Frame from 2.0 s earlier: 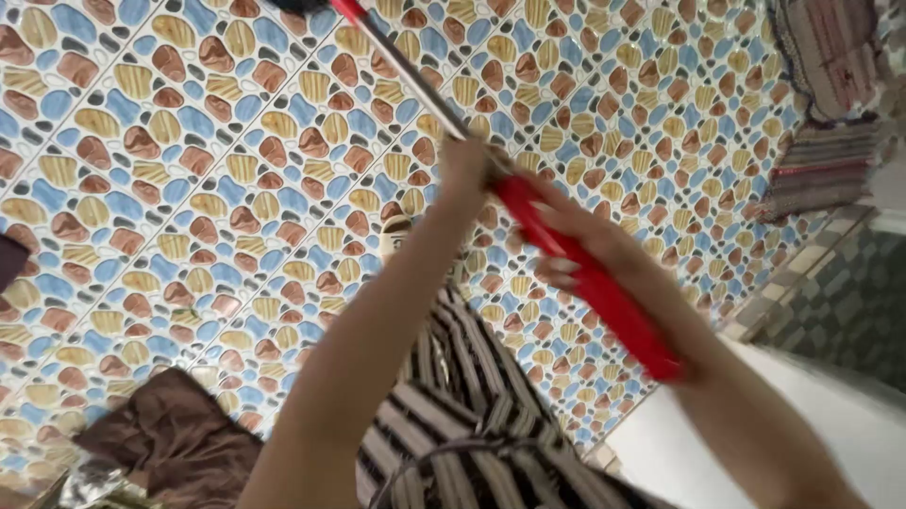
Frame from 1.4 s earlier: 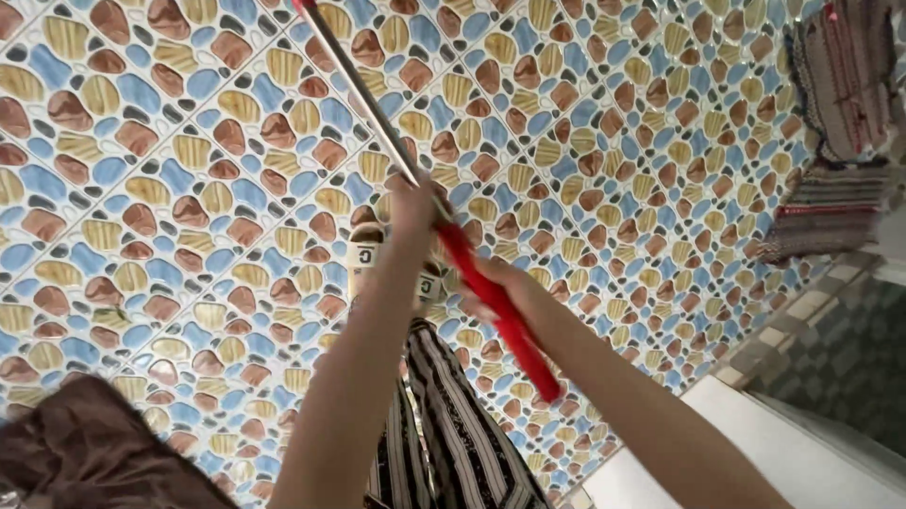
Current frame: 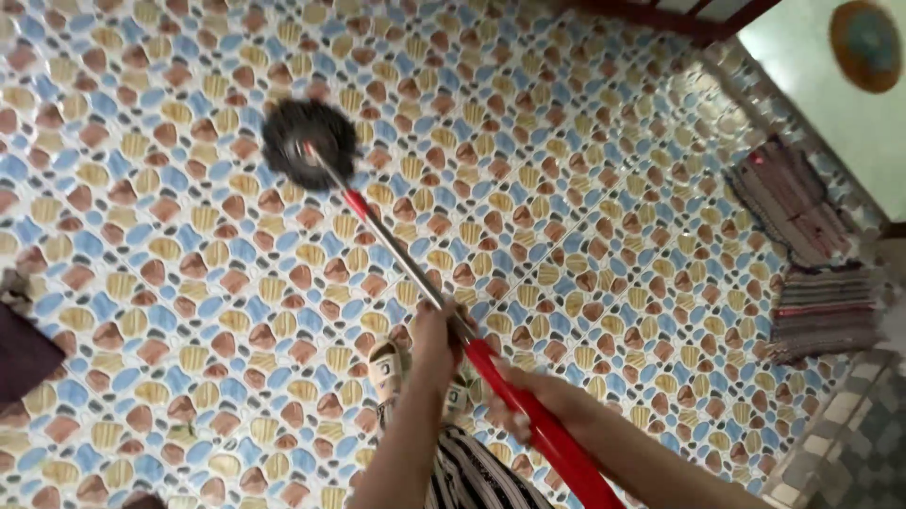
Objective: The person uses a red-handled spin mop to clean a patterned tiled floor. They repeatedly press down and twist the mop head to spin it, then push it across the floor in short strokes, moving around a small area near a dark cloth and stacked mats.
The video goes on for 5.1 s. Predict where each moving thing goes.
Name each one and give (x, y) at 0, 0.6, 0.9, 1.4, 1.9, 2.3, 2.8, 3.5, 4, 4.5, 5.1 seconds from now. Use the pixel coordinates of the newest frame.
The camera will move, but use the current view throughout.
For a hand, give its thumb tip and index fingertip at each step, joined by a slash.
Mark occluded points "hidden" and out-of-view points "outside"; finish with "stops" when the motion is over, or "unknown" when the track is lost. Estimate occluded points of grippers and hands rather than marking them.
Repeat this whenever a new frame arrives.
red-handled spin mop: (432, 297) (426, 292) (368, 189) (449, 302) (465, 292) (402, 191) (539, 369) (396, 184) (501, 324) (378, 174) (458, 278)
left hand: (453, 302)/(443, 302) (437, 263)/(416, 263) (374, 184)/(378, 185) (473, 286)/(463, 288) (478, 272)/(483, 286) (426, 188)/(386, 162) (563, 365)/(522, 329) (413, 179)/(400, 165) (524, 305)/(509, 280) (395, 165)/(380, 171) (481, 262)/(474, 268)
right hand: (502, 368)/(498, 396) (451, 311)/(441, 320) (374, 195)/(375, 205) (478, 322)/(467, 310) (494, 305)/(481, 297) (433, 214)/(430, 217) (617, 413)/(592, 412) (426, 210)/(414, 213) (560, 345)/(552, 356) (402, 186)/(394, 192) (500, 284)/(493, 290)

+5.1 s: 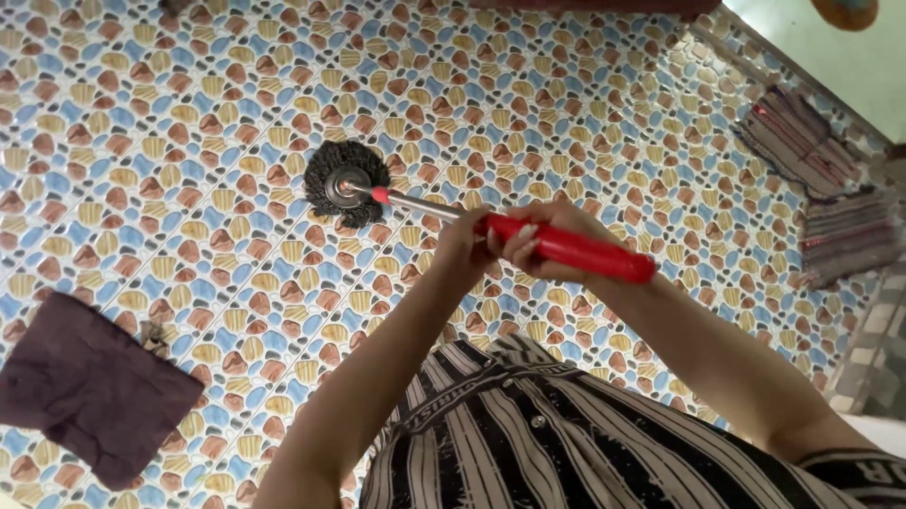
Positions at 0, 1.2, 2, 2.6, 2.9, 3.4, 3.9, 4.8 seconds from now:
red-handled spin mop: (474, 221) (422, 243) (465, 258) (362, 204) (409, 251) (386, 213) (372, 167) (427, 210)
left hand: (491, 209)/(487, 219) (440, 243)/(442, 251) (473, 244)/(468, 256) (374, 199)/(367, 207) (431, 239)/(426, 248) (382, 195)/(386, 212) (390, 151)/(359, 177) (445, 211)/(443, 215)
right hand: (507, 208)/(503, 218) (457, 259)/(451, 271) (505, 250)/(505, 254) (395, 211)/(386, 217) (443, 247)/(433, 258) (398, 205)/(393, 211) (393, 167)/(389, 176) (442, 220)/(441, 213)

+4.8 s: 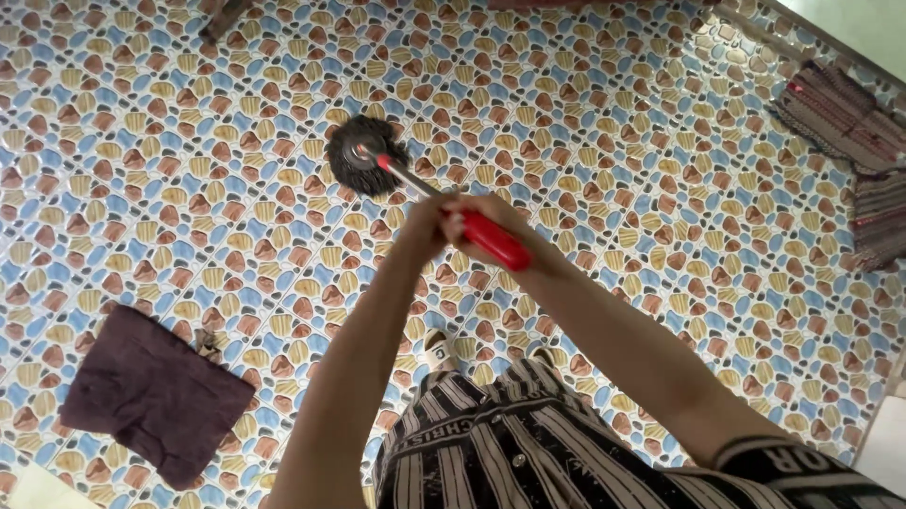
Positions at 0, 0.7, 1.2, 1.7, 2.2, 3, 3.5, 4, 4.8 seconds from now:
red-handled spin mop: (436, 198) (565, 271) (484, 194) (515, 228) (506, 236) (540, 260) (453, 163) (508, 211) (475, 156)
left hand: (453, 197)/(452, 201) (614, 259)/(594, 276) (501, 205)/(503, 198) (549, 226)/(540, 234) (538, 231)/(535, 242) (572, 255)/(536, 260) (485, 173)/(484, 179) (562, 234)/(538, 231) (499, 177)/(488, 188)
right hand: (452, 206)/(450, 200) (612, 273)/(610, 268) (506, 196)/(506, 192) (556, 242)/(550, 237) (532, 244)/(530, 238) (574, 266)/(565, 258) (484, 179)/(481, 178) (561, 240)/(556, 245) (502, 181)/(498, 186)

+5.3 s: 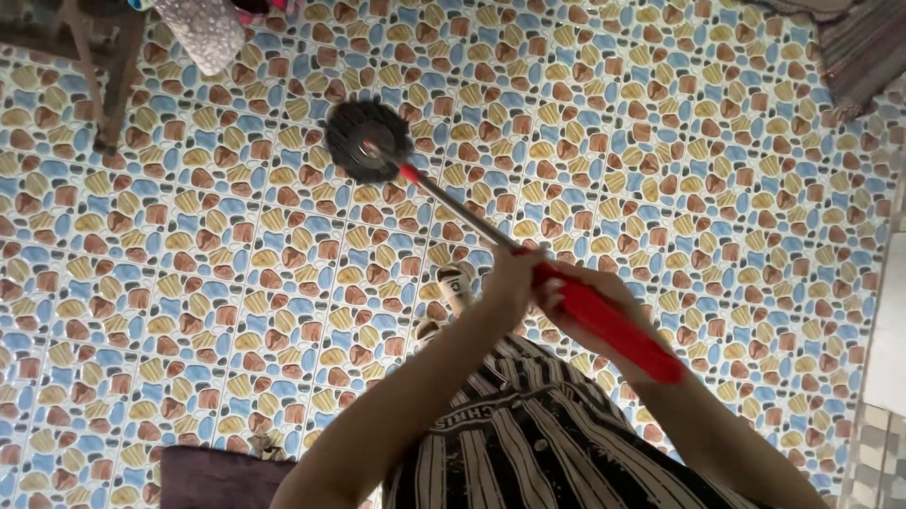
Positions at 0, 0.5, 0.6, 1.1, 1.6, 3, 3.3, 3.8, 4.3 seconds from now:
red-handled spin mop: (503, 243) (479, 184) (447, 167) (473, 229) (480, 229) (402, 217) (344, 210) (465, 286) (404, 255)
left hand: (550, 244)/(519, 242) (503, 184)/(499, 188) (472, 162)/(470, 167) (501, 226)/(496, 237) (496, 208)/(499, 226) (420, 204)/(431, 220) (366, 203)/(366, 211) (494, 273)/(494, 279) (411, 240)/(419, 252)
right hand: (555, 264)/(548, 262) (494, 221)/(494, 214) (466, 189)/(463, 189) (514, 247)/(502, 247) (522, 218)/(508, 223) (438, 210)/(432, 221) (375, 214)/(375, 229) (516, 280)/(516, 301) (443, 242)/(436, 253)

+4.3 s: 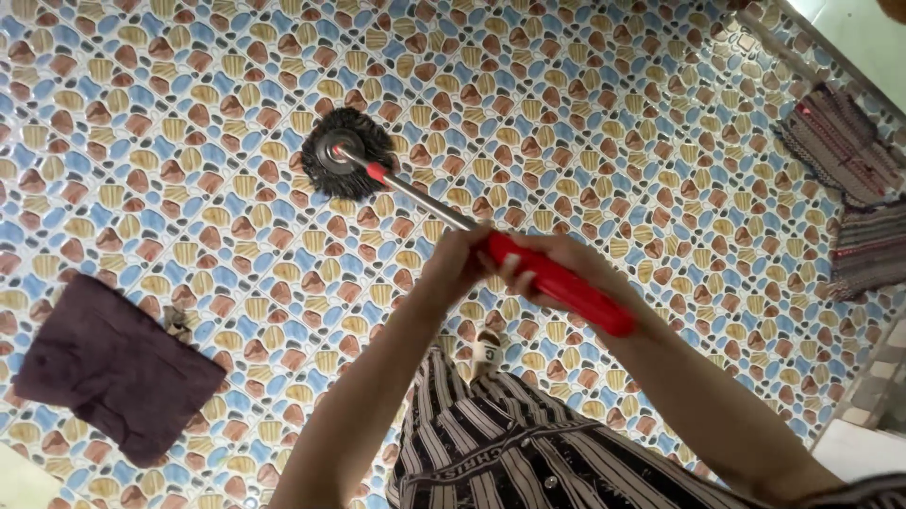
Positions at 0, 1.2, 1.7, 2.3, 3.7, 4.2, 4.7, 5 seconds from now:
red-handled spin mop: (470, 230) (412, 205) (401, 215) (451, 290) (535, 284) (425, 184) (435, 217) (485, 289)
left hand: (485, 220)/(486, 235) (424, 203)/(426, 214) (389, 210)/(384, 220) (440, 271)/(441, 271) (539, 270)/(527, 275) (439, 175)/(435, 179) (455, 220)/(436, 218) (503, 291)/(502, 296)
right hand: (514, 236)/(500, 243) (444, 217)/(440, 225) (441, 236)/(438, 252) (472, 318)/(475, 320) (568, 292)/(550, 285) (441, 188)/(436, 193) (459, 235)/(456, 229) (527, 308)/(515, 297)

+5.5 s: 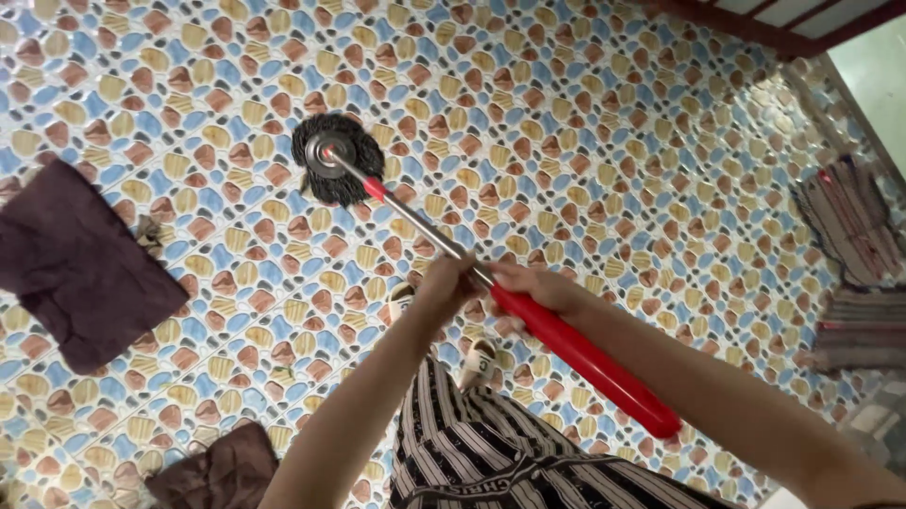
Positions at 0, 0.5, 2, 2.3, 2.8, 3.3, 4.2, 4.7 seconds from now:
red-handled spin mop: (467, 263) (349, 151) (492, 228) (560, 300) (589, 338) (507, 200) (557, 299) (459, 130)
left hand: (469, 254)/(468, 263) (368, 138)/(358, 150) (502, 235)/(485, 209) (571, 299)/(536, 275) (604, 324)/(576, 294) (526, 207)/(498, 194) (577, 279)/(569, 292) (476, 133)/(467, 143)
right hand: (498, 278)/(486, 264) (374, 158)/(366, 170) (518, 262)/(512, 269) (618, 342)/(598, 341) (637, 356)/(609, 353) (541, 231)/(538, 229) (597, 318)/(582, 298) (489, 152)/(483, 145)

